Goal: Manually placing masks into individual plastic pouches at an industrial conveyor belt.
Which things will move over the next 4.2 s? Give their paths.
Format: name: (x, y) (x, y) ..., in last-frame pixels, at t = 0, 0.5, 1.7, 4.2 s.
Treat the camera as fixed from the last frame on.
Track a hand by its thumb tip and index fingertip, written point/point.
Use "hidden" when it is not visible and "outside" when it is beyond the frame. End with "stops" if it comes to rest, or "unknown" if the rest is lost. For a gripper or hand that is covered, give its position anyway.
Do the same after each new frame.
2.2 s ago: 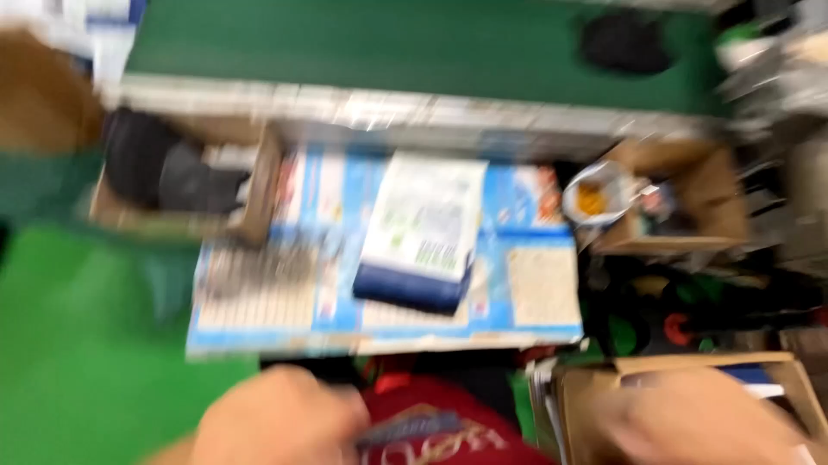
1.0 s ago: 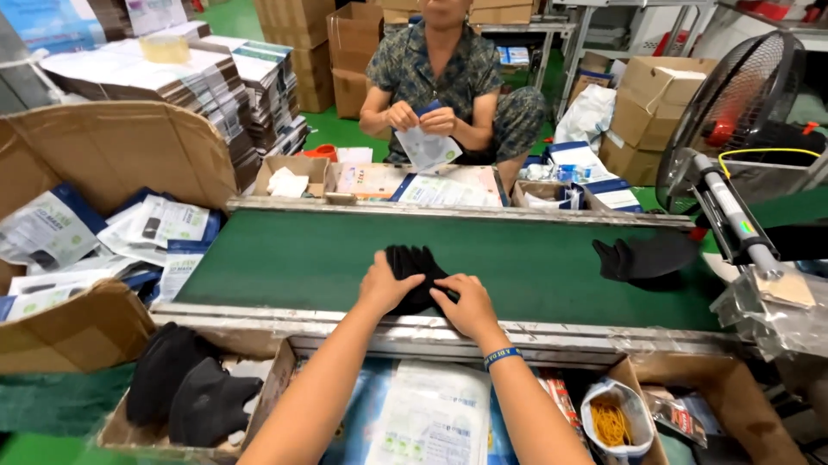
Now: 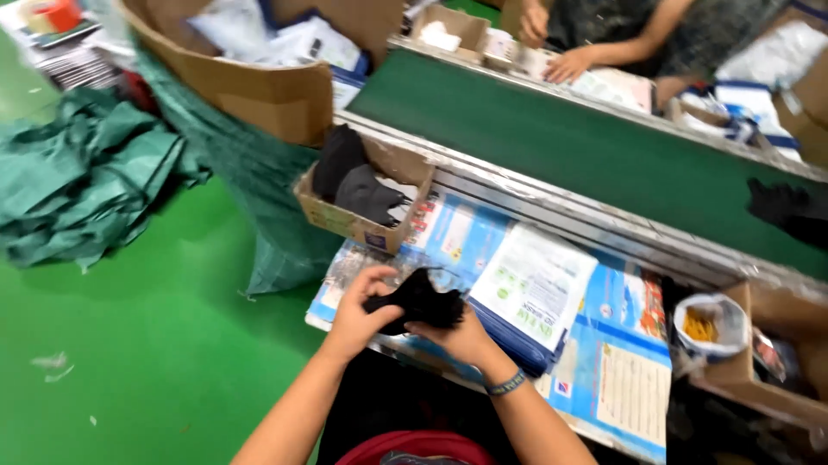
stack of black masks: (417, 302) (469, 343) (486, 320) hidden
white and blue plastic pouch: (528, 294) (516, 298) (526, 287) (501, 183)
left hand: (397, 323)/(398, 282) (432, 362)/(436, 346) (488, 318)/(489, 299) (439, 226)/(440, 234)
right hand: (412, 326)/(412, 316) (511, 341)/(511, 335) (508, 329)/(504, 305) unknown

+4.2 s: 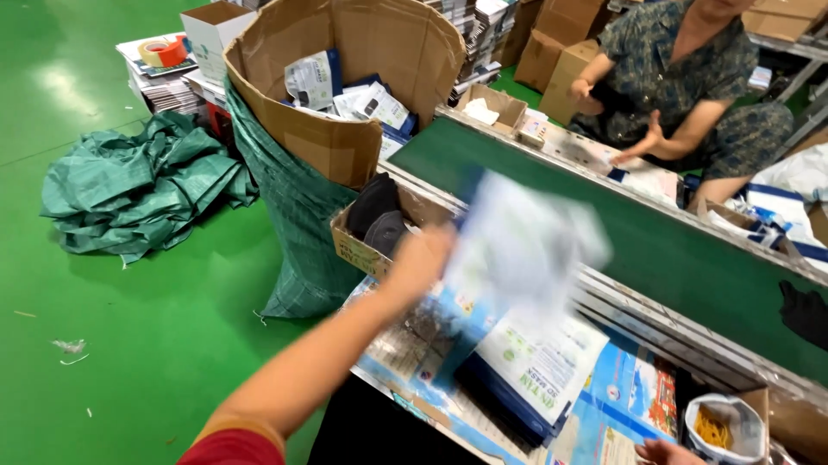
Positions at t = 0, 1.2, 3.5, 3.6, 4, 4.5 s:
stack of black masks: (805, 314) (805, 314) (805, 314) (805, 314) (805, 314) (595, 218)
left hand: (461, 277)/(461, 284) (460, 371)/(460, 340) unknown

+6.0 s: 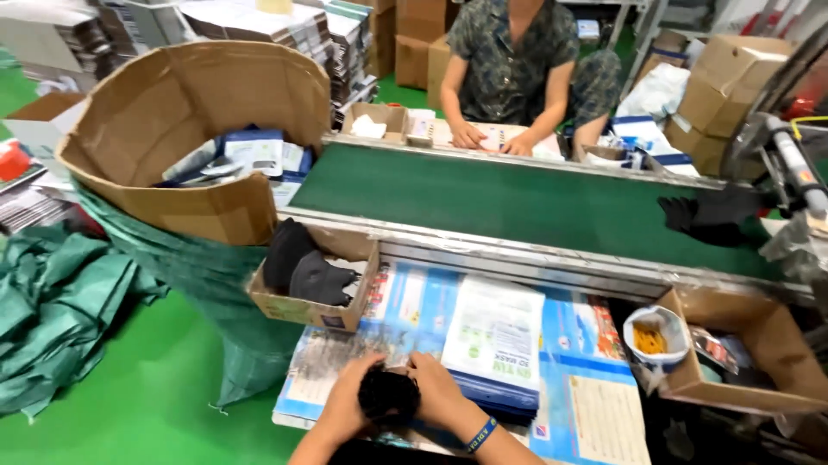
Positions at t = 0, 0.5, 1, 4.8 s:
stack of black masks: (388, 394) (355, 445) (477, 464) hidden
white and blue plastic pouch: (493, 342) (492, 360) (483, 363) hidden
left hand: (391, 400)/(374, 351) (362, 433)/(365, 395) outside (432, 390)/(435, 386)
right hand: (394, 401)/(392, 371) (459, 428)/(450, 421) (488, 427)/(487, 417) unknown

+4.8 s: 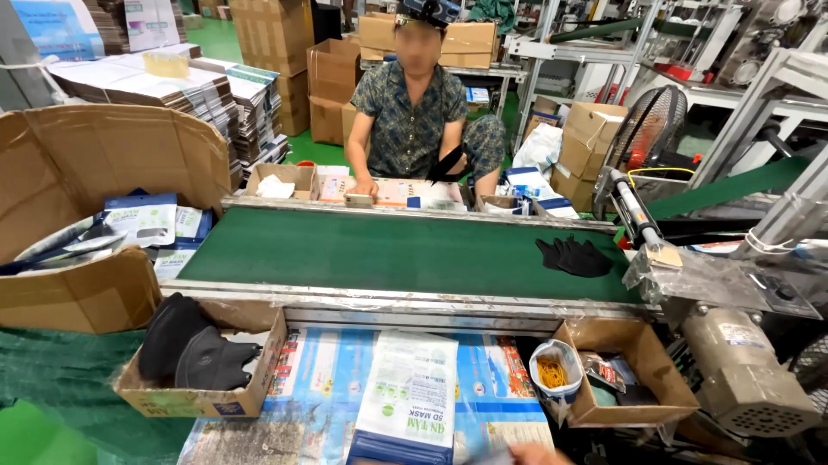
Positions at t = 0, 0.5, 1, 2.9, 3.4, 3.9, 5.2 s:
stack of black masks: (576, 256) (576, 256) (576, 256) (576, 256) (576, 256) (443, 249) (296, 393)
left hand: (354, 452)/(358, 446) (319, 441)/(313, 422) (340, 454)/(332, 430) outside/(339, 458) unknown

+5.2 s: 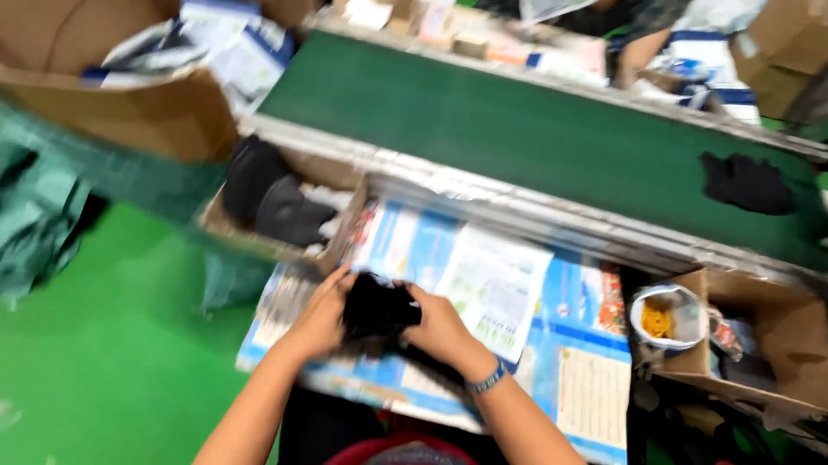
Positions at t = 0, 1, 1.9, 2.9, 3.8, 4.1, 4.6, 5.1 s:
stack of black masks: (379, 307) (333, 344) (343, 437) (471, 430) (377, 416) (410, 409) hidden hidden
white and blue plastic pouch: (489, 297) (489, 297) (489, 297) (489, 292) (481, 326) (493, 338) outside (477, 435)
left hand: (371, 321)/(371, 285) (369, 344)/(364, 297) (338, 377)/(355, 353) (442, 413)/(444, 385) (427, 352)/(434, 342) (420, 365)/(436, 350) outside (457, 423)/(460, 404)
right hand: (393, 335)/(392, 279) (377, 327)/(385, 313) (432, 388)/(425, 371) (468, 331)/(458, 317) (430, 370)/(436, 326) (435, 389)/(436, 348) outside/(441, 448) (475, 419)/(474, 408)

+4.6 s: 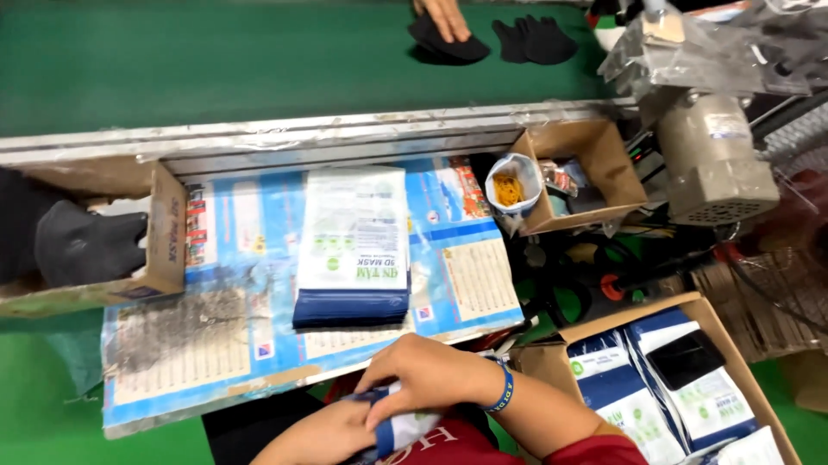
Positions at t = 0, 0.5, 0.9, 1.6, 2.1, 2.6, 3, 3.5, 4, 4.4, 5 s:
white and blue plastic pouch: (401, 424) (388, 351) (386, 347) hidden hidden hidden hidden hidden hidden hidden hidden
stack of black masks: (534, 40) (534, 40) (534, 40) (534, 40) (534, 40) (534, 40) (534, 40) (534, 40) (534, 40) (405, 30) (305, 51)
left hand: (382, 436)/(396, 426) (365, 350)/(361, 333) (362, 352)/(344, 361) (201, 282)/(212, 275) (245, 331)/(235, 316) (255, 342)/(251, 315) (247, 320)/(234, 299) (216, 306)/(208, 300) (236, 307)/(231, 293) (228, 302)/(224, 294) (285, 77)/(261, 79)
right hand: (377, 421)/(361, 379) (385, 338)/(381, 329) (426, 319)/(417, 314) (428, 300)/(421, 297) (304, 418)/(299, 415) unknown

